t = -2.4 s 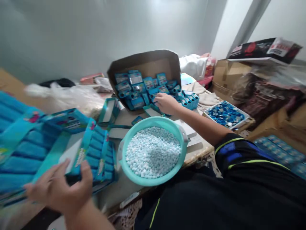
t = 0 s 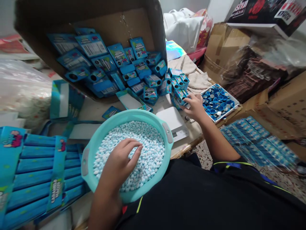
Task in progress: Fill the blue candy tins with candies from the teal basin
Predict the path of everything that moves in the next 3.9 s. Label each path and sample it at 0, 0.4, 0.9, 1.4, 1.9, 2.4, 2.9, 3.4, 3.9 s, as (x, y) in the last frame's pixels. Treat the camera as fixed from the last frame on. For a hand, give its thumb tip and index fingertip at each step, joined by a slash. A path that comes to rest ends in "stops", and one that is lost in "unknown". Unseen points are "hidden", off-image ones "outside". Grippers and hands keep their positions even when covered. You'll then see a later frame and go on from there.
blue candy tin: (180, 98) (181, 101) (175, 110) stops
left hand: (140, 147)/(143, 148) (141, 147)/(144, 147) (146, 153)/(144, 146) (148, 152)/(142, 150) (147, 153)/(143, 152) (142, 151)/(141, 150) stops
right hand: (180, 106)/(181, 104) (183, 110)/(180, 108) (182, 119)/(188, 99) (182, 118)/(185, 101) (179, 118)/(182, 100) (150, 152)/(146, 151) (148, 161)/(146, 165) (172, 114)/(165, 115) (182, 109)/(176, 110)

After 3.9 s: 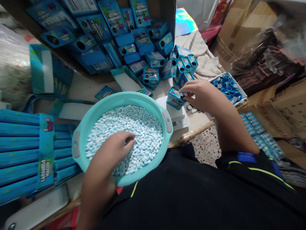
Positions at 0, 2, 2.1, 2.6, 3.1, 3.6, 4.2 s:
left hand: (136, 140)/(136, 139) (135, 141)/(136, 142) (134, 141)/(136, 142) (136, 140)/(136, 140) (139, 140)/(135, 140) (140, 140)/(135, 142) (135, 146)/(136, 146)
right hand: (185, 97)/(178, 98) (186, 95)/(181, 98) (185, 95)/(179, 97) (197, 99)/(192, 95) (203, 104)/(197, 97) (202, 104)/(195, 97) (148, 135)/(147, 137)

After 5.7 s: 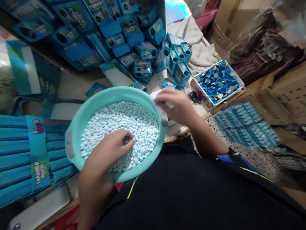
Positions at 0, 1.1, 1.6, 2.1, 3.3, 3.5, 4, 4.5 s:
left hand: (135, 141)/(132, 142) (134, 140)/(131, 141) (135, 140)/(132, 141) (130, 134)/(131, 134) (130, 131)/(128, 124) (134, 134)/(132, 128) (135, 135)/(133, 129) (136, 137)/(135, 130)
right hand: (156, 104)/(151, 109) (202, 98)/(193, 94) (193, 92)/(185, 88) (128, 137)/(123, 134) (188, 90)/(183, 86) (201, 85)/(196, 82) (190, 86)/(184, 83) (183, 86)/(178, 85)

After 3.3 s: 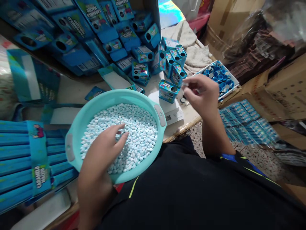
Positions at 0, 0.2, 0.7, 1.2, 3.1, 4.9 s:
blue candy tin: (168, 91) (168, 91) (168, 91) (168, 91) (39, 56) outside
left hand: (129, 132)/(127, 125) (133, 136)/(131, 130) (134, 136)/(132, 131) (135, 138)/(134, 131) outside (96, 146)/(89, 149)
right hand: (184, 90)/(179, 86) (195, 85)/(191, 82) (186, 86)/(180, 83) (179, 87)/(174, 85) unknown

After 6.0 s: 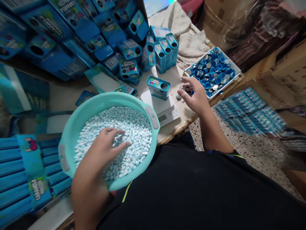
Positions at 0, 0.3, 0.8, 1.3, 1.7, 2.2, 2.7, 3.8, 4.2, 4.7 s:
blue candy tin: (158, 88) (158, 88) (158, 89) hidden outside outside stops
blue candy tin: (160, 58) (160, 58) (160, 58) hidden hidden hidden (159, 59) (154, 94) (154, 94) (154, 91)
left hand: (128, 140)/(124, 134) (128, 140)/(124, 134) (129, 142)/(125, 133) (138, 155)/(133, 140) (136, 155)/(133, 139) (130, 154)/(128, 140) (124, 145)/(125, 133) (128, 144)/(126, 134) (129, 143)/(126, 135) (127, 140)/(120, 129)
right hand: (177, 90)/(177, 76) (171, 90)/(174, 73) (162, 94)/(164, 73) unknown

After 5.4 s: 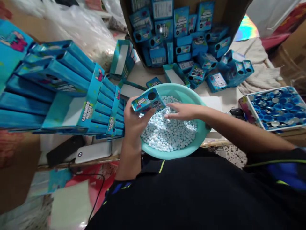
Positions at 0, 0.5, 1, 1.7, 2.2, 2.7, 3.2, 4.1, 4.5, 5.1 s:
blue candy tin: (148, 102) (152, 104) (158, 109) (159, 113) (157, 110) (155, 109) (160, 113) (159, 107) (159, 106) (216, 80)
handful of white and blue candies: hidden hidden (172, 95) (168, 102) (165, 104) (162, 103) hidden hidden hidden hidden
left hand: (157, 108)/(145, 100) (158, 110)/(150, 100) (163, 115)/(161, 102) (168, 118)/(166, 104) (164, 113)/(161, 102) (164, 113)/(161, 101) (168, 118)/(166, 106) (167, 115)/(160, 102) (165, 114)/(157, 100) (171, 108)/(168, 94)
right hand: (165, 119)/(163, 106) (159, 137)/(156, 125) (164, 92)/(163, 94) (168, 88)/(169, 93) (161, 104)/(160, 104) (169, 106)/(163, 108) (165, 110)/(163, 110) (167, 104)/(160, 94) (168, 106)/(159, 95) (219, 87)/(222, 71)

